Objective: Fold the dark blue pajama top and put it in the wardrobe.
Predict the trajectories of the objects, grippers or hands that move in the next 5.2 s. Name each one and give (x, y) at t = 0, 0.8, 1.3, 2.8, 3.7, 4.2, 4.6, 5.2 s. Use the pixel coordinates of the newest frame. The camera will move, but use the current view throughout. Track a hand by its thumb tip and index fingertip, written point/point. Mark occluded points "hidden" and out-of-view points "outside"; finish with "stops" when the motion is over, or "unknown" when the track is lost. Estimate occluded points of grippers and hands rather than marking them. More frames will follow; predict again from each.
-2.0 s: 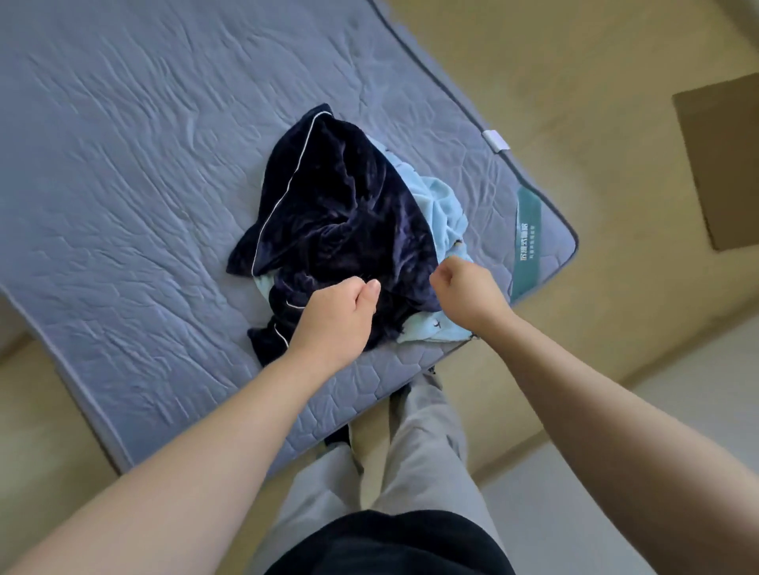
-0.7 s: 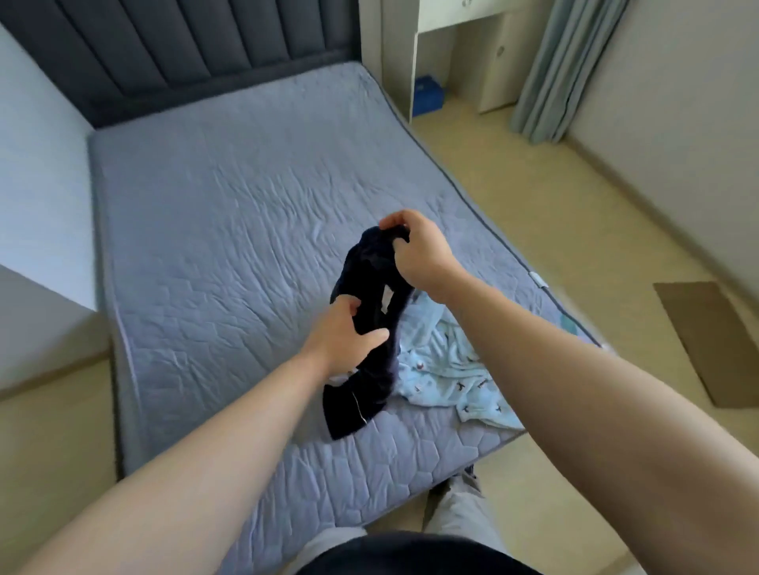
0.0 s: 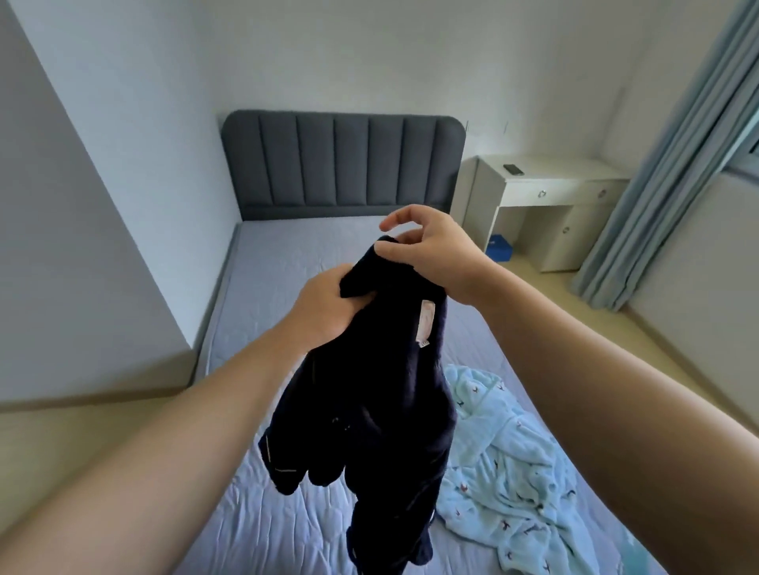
dark blue pajama top: (379, 397) (300, 376) (310, 382) (309, 363) (303, 360) (331, 453) (313, 543) (295, 523)
left hand: (377, 289)/(375, 284) (253, 308)/(259, 277) (200, 295)/(190, 292) (149, 306)/(162, 305) (143, 291)/(153, 306) (137, 422)/(120, 460) (121, 437)/(100, 474) (231, 452)/(211, 485)
right hand: (376, 250)/(381, 230) (350, 240)/(360, 254) (369, 314)/(381, 295) (423, 295)/(418, 293) (430, 286)/(421, 283) (435, 369)/(469, 385) (403, 393)/(435, 400) (365, 437)/(383, 437)

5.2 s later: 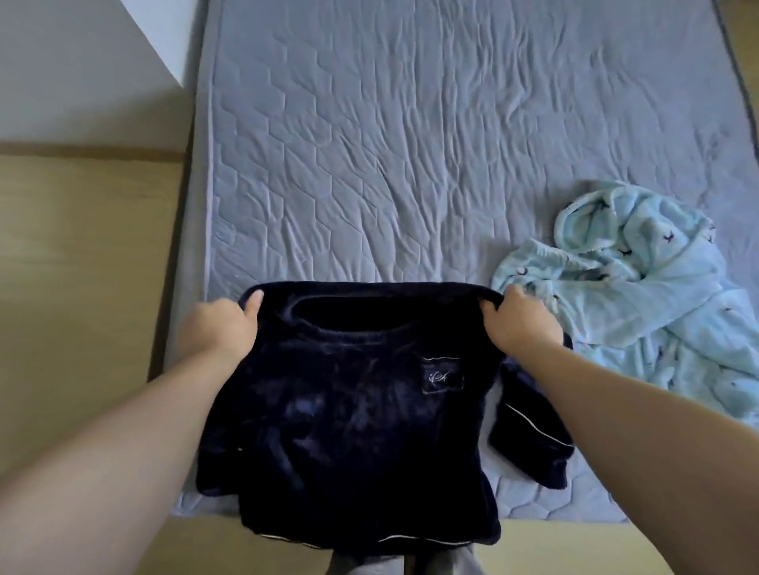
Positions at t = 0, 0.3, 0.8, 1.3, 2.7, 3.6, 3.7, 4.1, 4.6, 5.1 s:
dark blue pajama top: (368, 421) (366, 395) (373, 398) (374, 384) (352, 377) (376, 396) (378, 397) (372, 379) (352, 374) (331, 369)
left hand: (257, 287)/(230, 333) (272, 243)/(246, 248) (324, 283)/(307, 267) (305, 255)/(308, 244) (247, 460)/(215, 481) (246, 556)/(208, 532) (259, 549)/(216, 529) (241, 436)/(194, 447) (100, 395)/(105, 396) (86, 407)/(68, 395)
right hand: (484, 297)/(511, 299) (456, 259)/(484, 251) (400, 291)/(412, 270) (414, 253)/(425, 237) (365, 421)/(375, 397) (473, 508)/(512, 512) (477, 515)/(510, 510) (387, 480)/(394, 465) (259, 399)/(268, 366) (252, 396)/(255, 370)

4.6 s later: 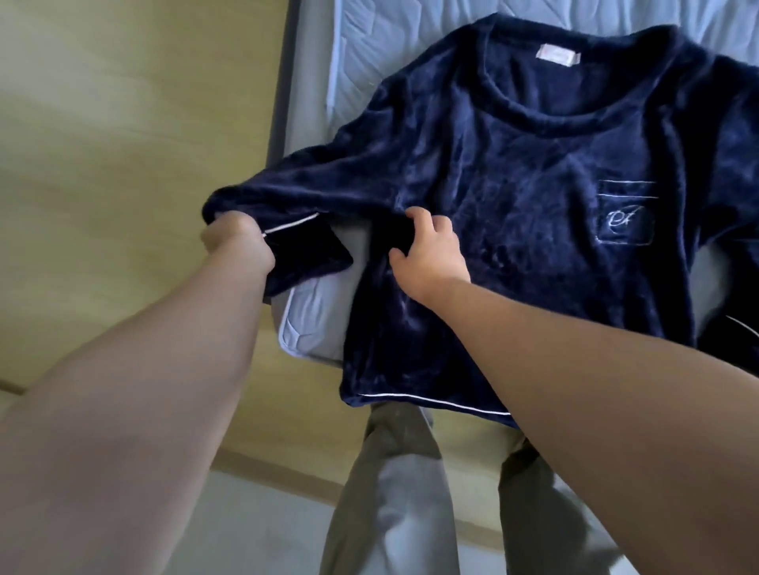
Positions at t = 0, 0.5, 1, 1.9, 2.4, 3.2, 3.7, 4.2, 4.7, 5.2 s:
dark blue pajama top: (522, 237) (496, 225) (478, 224) (385, 235) (387, 199) (545, 257) (551, 253) (542, 247) (549, 245) (540, 243)
left hand: (218, 209)/(221, 215) (204, 223)/(184, 206) (141, 249)/(147, 245) (108, 277)/(94, 265) (11, 168)/(34, 170) (471, 265)/(470, 270) (420, 187)/(425, 203) (374, 190)/(376, 199) (402, 158)/(393, 126) (478, 90)/(467, 70)
right hand: (398, 247)/(410, 209) (382, 246)/(384, 216) (349, 232)/(343, 196) (193, 166)/(192, 156) (265, 164)/(290, 150) (559, 338)/(552, 341) (531, 334)/(559, 306) (619, 330)/(613, 314) (531, 311)/(553, 274) (606, 320)/(595, 318)

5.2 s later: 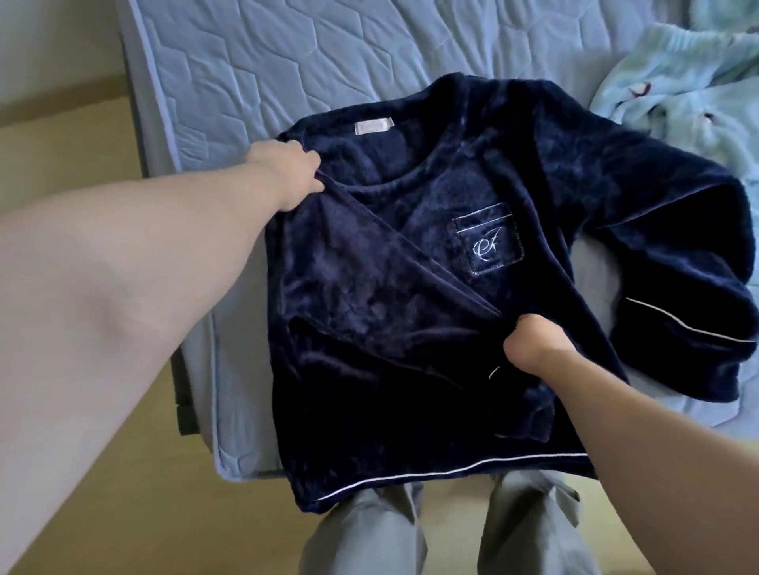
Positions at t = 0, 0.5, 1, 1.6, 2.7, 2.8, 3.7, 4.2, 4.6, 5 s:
dark blue pajama top: (427, 290) (430, 292) (439, 294) (439, 298) (460, 305) (460, 307) (449, 299) (486, 308) (568, 279) (539, 271)
left hand: (315, 177)/(301, 162) (316, 347)/(325, 321) (272, 305)/(287, 291) (423, 394)/(422, 377) (508, 462)/(496, 454) (516, 462)/(499, 464) (439, 375)/(375, 325) (589, 234)/(580, 174) (651, 149)/(610, 131) (611, 171)/(596, 143)
right hand: (518, 343)/(512, 341) (559, 376)/(543, 346) (524, 403)/(555, 341) (533, 399)/(564, 350) (596, 430)/(558, 394) (599, 432)/(564, 398) (583, 389)/(588, 381) (715, 294)/(742, 278) outside outside

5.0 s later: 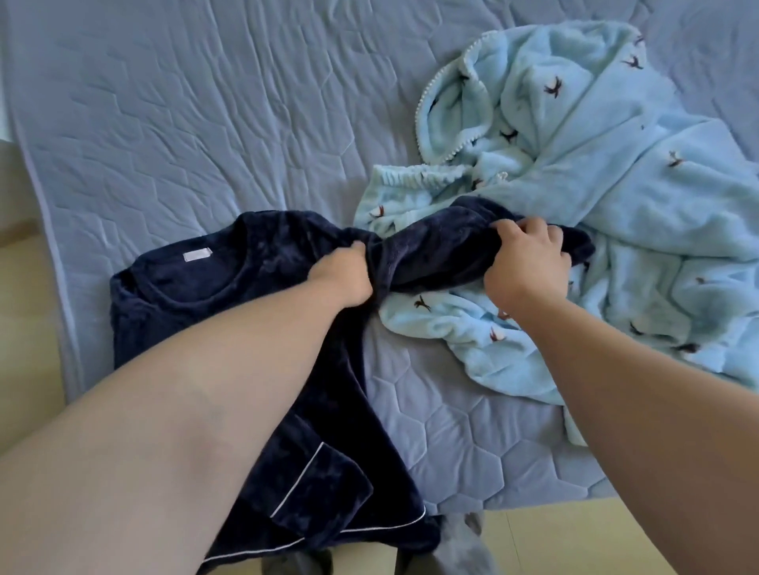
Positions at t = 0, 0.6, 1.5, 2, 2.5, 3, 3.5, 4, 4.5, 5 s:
dark blue pajama top: (267, 379) (274, 374) (289, 381) (267, 404) (223, 405) (234, 393) (253, 381) (257, 375) (253, 375) (239, 379)
left hand: (357, 280)/(355, 254) (314, 229)/(309, 212) (471, 147)/(478, 162) (400, 343)/(395, 348) (192, 495)/(210, 462) (257, 354)/(233, 341) (204, 342)/(204, 324) (258, 301)/(252, 297) (243, 279)/(237, 286) (198, 392)/(194, 395)
right hand: (506, 267)/(499, 224) (528, 265)/(543, 226) (655, 116)/(636, 167) (355, 404)/(336, 365) (262, 427)/(282, 418) (305, 346)/(312, 350) (332, 308)/(319, 315) (336, 310)/(342, 310) (321, 321)/(335, 317) (291, 357)/(301, 350)

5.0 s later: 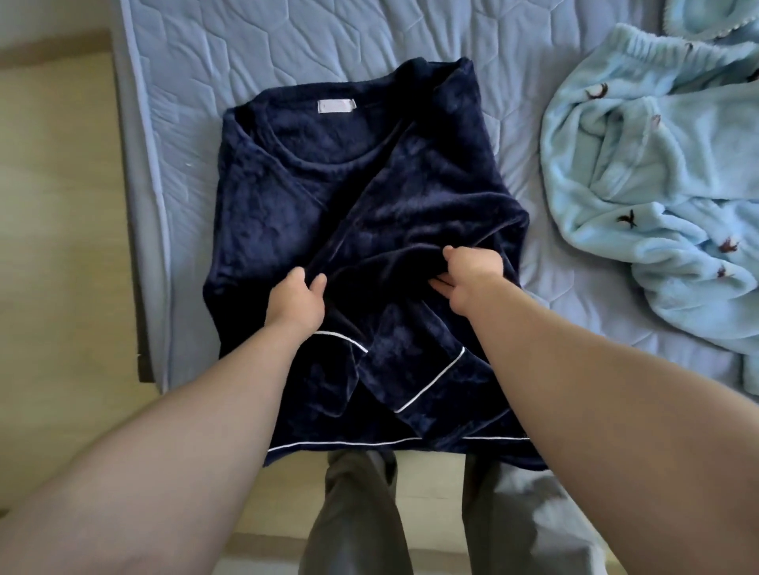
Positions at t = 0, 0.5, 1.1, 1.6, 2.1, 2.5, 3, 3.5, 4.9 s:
dark blue pajama top: (368, 267) (368, 268) (366, 268) (364, 276) (365, 289) (364, 284) (363, 285) (371, 279) (369, 274)
left hand: (319, 272)/(303, 276) (309, 357)/(294, 327) (282, 346)/(270, 357) (308, 381)/(302, 375) (303, 407)/(280, 398) (312, 432)/(309, 421) (252, 359)/(230, 360) (216, 289)/(216, 283) (242, 146)/(253, 124)
right hand: (441, 252)/(445, 247) (402, 276)/(413, 276) (398, 303)/(412, 297) (436, 388)/(459, 347) (513, 370)/(514, 364) (512, 362)/(512, 341) (510, 284)/(522, 272) (513, 228)/(507, 229) (447, 105)/(435, 92)

